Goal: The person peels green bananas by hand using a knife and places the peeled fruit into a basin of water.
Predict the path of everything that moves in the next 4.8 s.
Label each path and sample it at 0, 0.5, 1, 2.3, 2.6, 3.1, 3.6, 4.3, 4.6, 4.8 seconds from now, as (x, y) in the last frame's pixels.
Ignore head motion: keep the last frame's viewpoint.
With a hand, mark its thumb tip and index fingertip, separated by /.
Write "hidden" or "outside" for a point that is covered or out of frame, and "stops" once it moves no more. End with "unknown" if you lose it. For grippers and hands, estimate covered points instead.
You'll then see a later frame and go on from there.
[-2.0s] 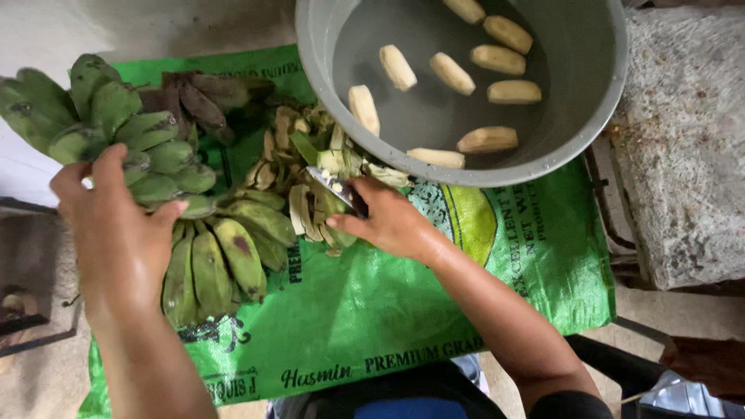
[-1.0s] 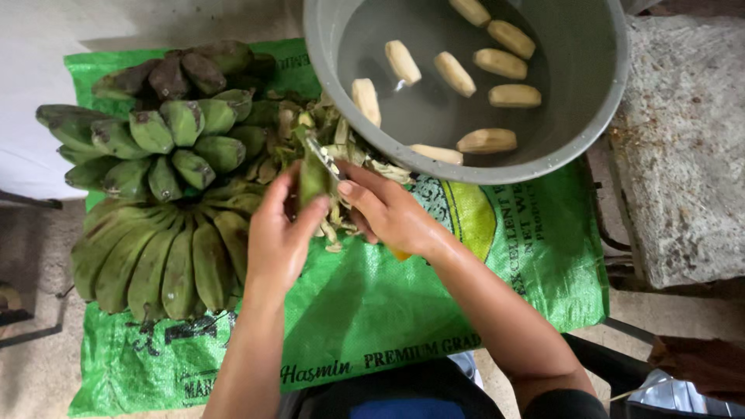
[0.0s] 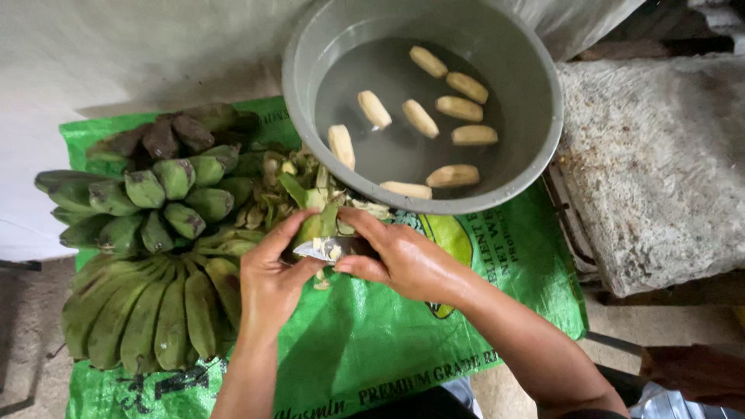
knife with yellow handle: (350, 250) (358, 209) (329, 208) (345, 229) (347, 219) (331, 188) (320, 199) (308, 201) (301, 211) (304, 219)
single green banana: (314, 232) (333, 228) (298, 209) (292, 235) (267, 191) (289, 198) (280, 196) (282, 199) (282, 217) (276, 216)
left hand: (325, 254)/(313, 211) (359, 243)/(343, 209) (296, 226)/(290, 189) (272, 222)/(300, 220) (279, 209)/(250, 178) (309, 214)/(287, 175) (301, 205)/(277, 167) (306, 207)/(276, 176) (301, 226)/(285, 206) (294, 227)/(281, 197)
right hand: (339, 270)/(340, 212) (346, 215)/(361, 202) (331, 216)/(307, 186) (318, 208)/(308, 204) (334, 191)/(315, 200) (307, 194)/(314, 151) (309, 218)/(313, 142) (295, 207)/(297, 158) (293, 225)/(299, 178) (306, 238)/(300, 183)

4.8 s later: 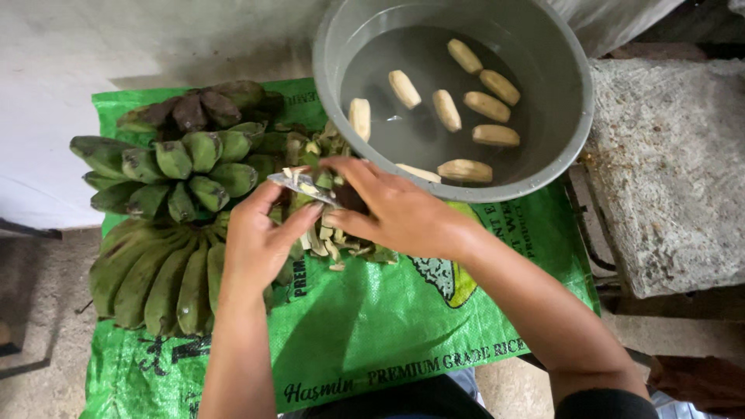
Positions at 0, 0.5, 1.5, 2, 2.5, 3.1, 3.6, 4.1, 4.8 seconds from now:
knife with yellow handle: (331, 201) (335, 188) (352, 186) (352, 197) (346, 207) (335, 195) (328, 176) (339, 181) (343, 183)
single green banana: (300, 198) (299, 184) (297, 206) (290, 182) (302, 169) (300, 161) (290, 143) (299, 155) (306, 156)
left hand: (317, 211)/(306, 180) (324, 200)/(302, 158) (297, 220)/(294, 184) (279, 176)/(294, 160) (300, 170)/(309, 159) (294, 165)/(308, 155) (284, 142)/(302, 137) (294, 154)/(300, 139) (318, 164)/(302, 137)
right hand: (332, 220)/(328, 166) (333, 214)/(317, 139) (336, 169)/(341, 189) (354, 191)/(340, 180) (348, 205)/(333, 169) (337, 198)/(332, 166) (325, 175)/(329, 145) (339, 170)/(318, 147) (344, 176)/(327, 149)

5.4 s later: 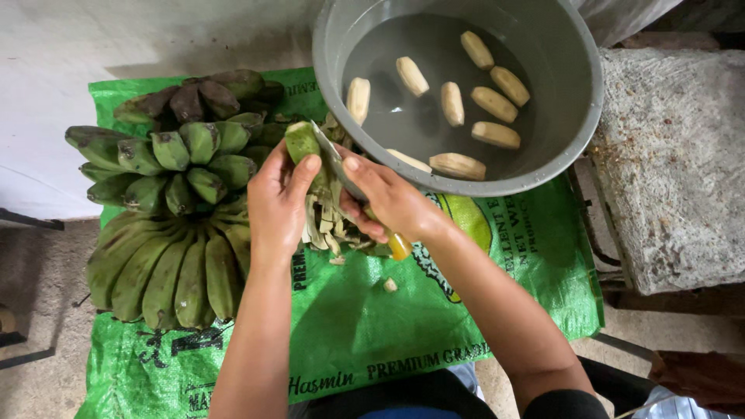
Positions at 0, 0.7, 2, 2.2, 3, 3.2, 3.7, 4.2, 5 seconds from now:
knife with yellow handle: (353, 187) (358, 183) (367, 203) (379, 206) (351, 213) (348, 212) (352, 207) (354, 206) (359, 202)
single green banana: (305, 150) (321, 156) (312, 184) (301, 181) (311, 175) stops
left hand: (314, 155)/(304, 131) (337, 172)/(318, 133) (315, 195)/(305, 163) (292, 183)/(293, 157) (297, 179)/(304, 158) (294, 178)/(307, 165) (303, 179)/(310, 165) (313, 180)/(310, 169) (321, 185)/(306, 155)
right hand: (351, 162)/(327, 144) (355, 171)/(338, 138) (357, 174)/(351, 205) (369, 167)/(340, 177) (340, 224)/(353, 171) (338, 228)/(350, 171) (344, 219)/(350, 173) (350, 204)/(346, 171) (353, 210)/(354, 156)

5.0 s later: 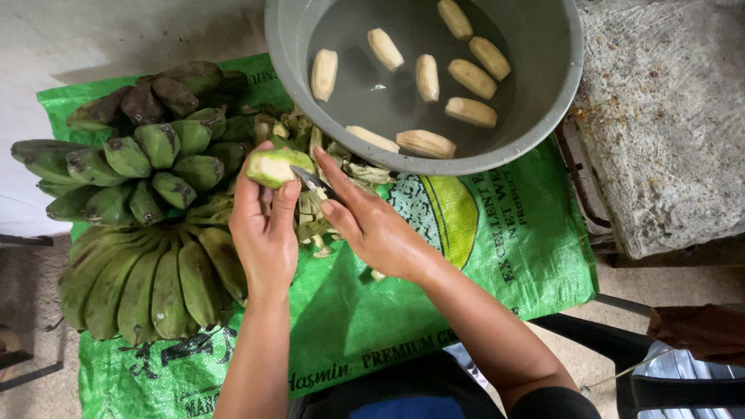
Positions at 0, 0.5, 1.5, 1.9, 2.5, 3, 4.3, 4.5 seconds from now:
knife with yellow handle: (329, 196) (327, 194) (336, 184) (333, 184) (354, 197) (330, 195) (363, 209) (356, 216)
single green banana: (279, 168) (281, 172) (289, 167) (290, 168) (297, 174) (293, 173) (298, 185) (286, 172)
left hand: (289, 181)/(271, 150) (294, 183)/(272, 154) (307, 183)/(281, 149) (308, 181)/(289, 155) (303, 184)/(297, 163) (306, 188)/(295, 169) (298, 197)/(293, 167) (295, 188)/(286, 169)
right hand: (323, 205)/(320, 147) (319, 196)/(310, 147) (329, 189)/(327, 148) (322, 183)/(317, 146) (342, 188)/(338, 171) (318, 197)/(310, 144) (341, 174)/(321, 177) (332, 188)/(328, 165)

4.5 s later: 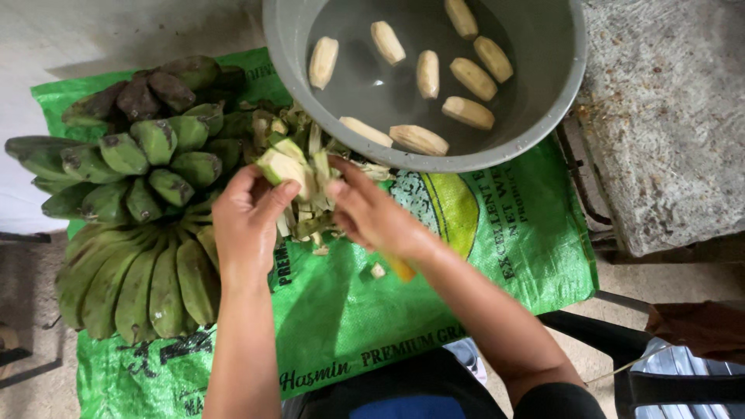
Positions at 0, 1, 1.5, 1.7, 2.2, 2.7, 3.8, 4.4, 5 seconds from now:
knife with yellow handle: (356, 214) (331, 202) (360, 217) (362, 220) (332, 209) (336, 209) (370, 238) (345, 225) (352, 224)
single green banana: (285, 170) (288, 173) (288, 172) (282, 170) (280, 169) (282, 169) (286, 181) (283, 181) (290, 184)
left hand: (295, 187)/(286, 167) (306, 189)/(282, 166) (286, 182)/(278, 163) (264, 169)/(275, 162) (263, 162)/(268, 162) (272, 169)/(265, 168) (266, 175)/(278, 171) (270, 177)/(276, 179) (281, 185)/(283, 172)
right hand: (332, 186)/(328, 163) (316, 194)/(307, 158) (339, 180)/(323, 168) (343, 171)/(338, 209) (316, 217)/(333, 157) (319, 212)/(324, 169) (355, 181)/(351, 231) (328, 219)/(319, 177) (336, 202)/(328, 177)

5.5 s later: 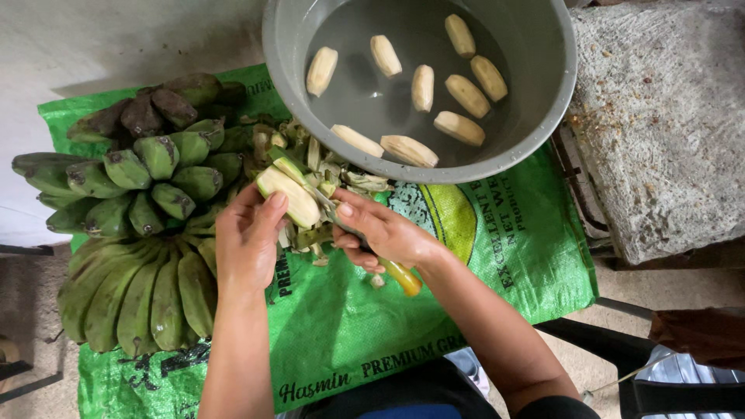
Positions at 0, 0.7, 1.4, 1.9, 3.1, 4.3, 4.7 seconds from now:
knife with yellow handle: (357, 236) (360, 233) (297, 179) (304, 192) (312, 204) (322, 206) (321, 206)
single green banana: (289, 197) (295, 214) (251, 144) (263, 153) (261, 166) (274, 176) (287, 181)
left hand: (279, 197)/(282, 179) (293, 229)/(288, 191) (254, 139)/(230, 112) (267, 153)/(243, 122) (238, 158)/(240, 143) (276, 182)/(257, 145) (298, 195)/(275, 157)
right hand: (341, 208)/(331, 190) (335, 222)/(317, 207) (286, 181)/(288, 133) (289, 170)/(286, 146) (294, 212)/(303, 158) (319, 210)/(314, 164) (316, 209)/(302, 159)

